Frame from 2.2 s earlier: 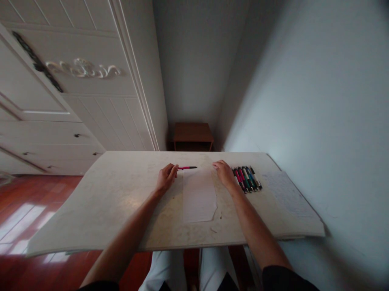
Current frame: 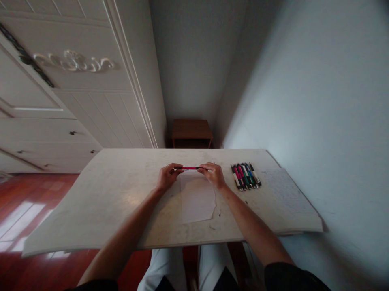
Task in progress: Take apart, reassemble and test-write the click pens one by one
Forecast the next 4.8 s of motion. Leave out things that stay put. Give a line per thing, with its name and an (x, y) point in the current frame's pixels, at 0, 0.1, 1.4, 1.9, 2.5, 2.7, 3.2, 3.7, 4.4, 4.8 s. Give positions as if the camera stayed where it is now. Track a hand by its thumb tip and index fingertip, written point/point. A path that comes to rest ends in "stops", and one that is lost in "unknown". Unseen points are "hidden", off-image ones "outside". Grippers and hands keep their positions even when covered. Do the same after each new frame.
pink click pen barrel: (187, 168) (187, 168) (188, 165) (188, 165) (186, 168) (188, 166) (185, 169) (183, 167) (179, 170) (179, 171)
black pen grip: (200, 168) (200, 168) (201, 168) (202, 169) (200, 168) (201, 169) (199, 168) (206, 166) (212, 168) (214, 167)
left hand: (184, 170)/(182, 168) (183, 169)/(182, 168) (183, 168)/(180, 162) (178, 164)/(180, 168) (175, 163)/(176, 173) (183, 168)/(180, 163) (177, 162)/(175, 175) (178, 166)/(178, 166) (175, 167)/(176, 167) (174, 168)/(176, 168)
right hand: (197, 168)/(196, 169) (197, 169)/(196, 169) (199, 167)/(197, 171) (198, 168)/(197, 171) (196, 171)/(197, 170) (200, 167)/(200, 173) (197, 171)/(198, 170) (204, 169)/(204, 167) (210, 171)/(209, 169) (212, 170)/(211, 169)

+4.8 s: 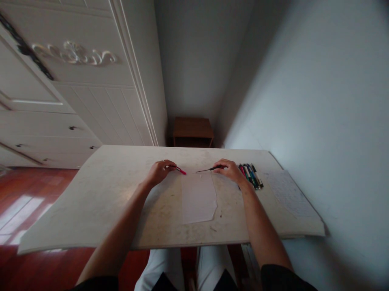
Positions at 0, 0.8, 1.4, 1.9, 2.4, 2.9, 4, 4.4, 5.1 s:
black pen grip: (216, 167) (211, 166) (225, 161) (227, 157) (223, 158) (206, 165) (198, 171) (196, 173) (197, 176)
thin ink refill: (204, 171) (196, 171) (196, 171) (198, 171) (198, 171) hidden hidden hidden hidden
left hand: (175, 167)/(177, 167) (188, 175)/(190, 172) (189, 168)/(190, 165) (211, 158)/(213, 157) (199, 160)/(199, 160) (191, 173)/(193, 172) (192, 175)/(192, 167) (195, 178)/(194, 170) (196, 183)/(196, 174)
right hand: (214, 170)/(213, 169) (209, 169)/(208, 166) (221, 161)/(220, 160) (224, 157)/(224, 154) (222, 156)/(222, 158) (203, 168)/(204, 165) (197, 174)/(197, 171) (195, 177)/(194, 173) (195, 182)/(195, 178)

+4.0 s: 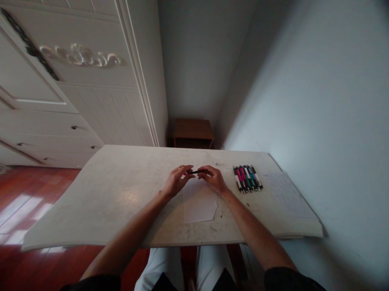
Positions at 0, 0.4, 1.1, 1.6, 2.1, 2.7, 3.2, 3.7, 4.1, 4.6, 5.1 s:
black pen grip: (199, 171) (198, 174) (198, 177) (201, 174) (223, 160) (227, 164) (224, 164) stops
left hand: (194, 175)/(193, 167) (196, 179)/(195, 170) (197, 183)/(197, 174) (196, 179)/(196, 173) (187, 170)/(188, 169) (192, 177)/(192, 174) (190, 174)/(193, 172) stops
right hand: (198, 175)/(198, 171) (197, 177)/(195, 173) (197, 182)/(196, 178) (198, 179)/(197, 174) (220, 161)/(220, 158) (222, 165)/(222, 165) (218, 166)/(222, 169) (219, 166)/(224, 171) (219, 165)/(223, 171) (220, 167)/(223, 171) (221, 161)/(220, 162)

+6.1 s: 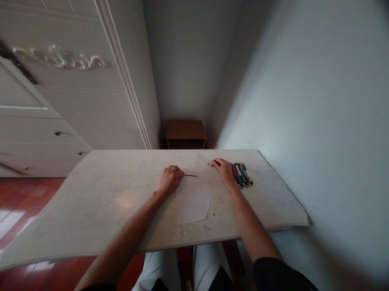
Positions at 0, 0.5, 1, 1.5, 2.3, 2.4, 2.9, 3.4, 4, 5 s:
left hand: (184, 174)/(184, 176) (184, 173)/(183, 174) (183, 173)/(183, 174) (181, 171)/(183, 173) (178, 169)/(180, 171) (177, 169)/(179, 171) (177, 164)/(178, 166) (170, 165)/(162, 172) (179, 177)/(177, 170) (197, 182)/(198, 179)
right hand: (211, 162)/(211, 163) (209, 164)/(213, 168) (223, 153)/(219, 156) (207, 163)/(205, 162) (203, 169)/(202, 169) (203, 170)/(201, 171) (209, 162)/(210, 172) (225, 158)/(223, 172) (198, 175)/(198, 174) (197, 171)/(194, 169)

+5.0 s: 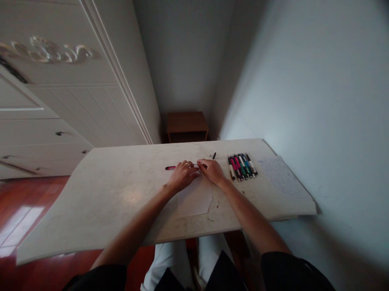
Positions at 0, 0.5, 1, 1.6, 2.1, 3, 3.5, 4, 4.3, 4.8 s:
thin ink refill: (194, 167) (191, 165) (183, 165) (185, 162) (193, 164) (189, 166) stops
left hand: (198, 175)/(200, 172) (186, 169)/(185, 169) (173, 163)/(174, 162) (170, 162)/(171, 160) (173, 165)/(174, 164) (178, 166)/(178, 162) (178, 167)/(178, 164) (177, 167)/(178, 164) (178, 169)/(180, 166) (177, 169)/(181, 166)
right hand: (198, 164)/(195, 163) (197, 164)/(194, 161) (192, 165)/(189, 164) (193, 164)/(191, 163) (196, 166)/(194, 165) (194, 168)/(191, 167) stops

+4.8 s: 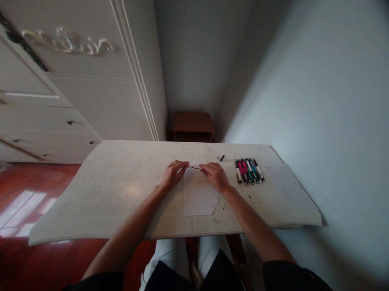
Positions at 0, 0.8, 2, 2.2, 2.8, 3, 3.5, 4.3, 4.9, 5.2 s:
pink click pen barrel: (182, 168) (184, 166) (183, 162) (183, 162) (186, 166) (189, 170) (192, 171) (191, 171) (187, 167) (186, 166)
thin ink refill: (196, 168) (198, 166) (204, 162) (203, 164) (201, 166) (200, 169) (201, 171) (198, 167) (196, 164) (195, 165)
left hand: (186, 167)/(190, 164) (187, 167)/(189, 161) (185, 162)/(184, 162) (184, 162)/(184, 162) (187, 166)/(188, 165) (190, 170)/(191, 168) (193, 172)/(195, 172) (192, 172)/(199, 172) (190, 168)/(194, 167) (188, 167)/(191, 166)
right hand: (201, 170)/(198, 167) (204, 167)/(199, 165) (210, 164)/(205, 162) (208, 165)/(204, 163) (206, 167)/(202, 165) (203, 170)/(199, 168) (201, 170)/(198, 169) (198, 171)/(194, 170) (218, 158)/(214, 153) (211, 168)/(211, 167)

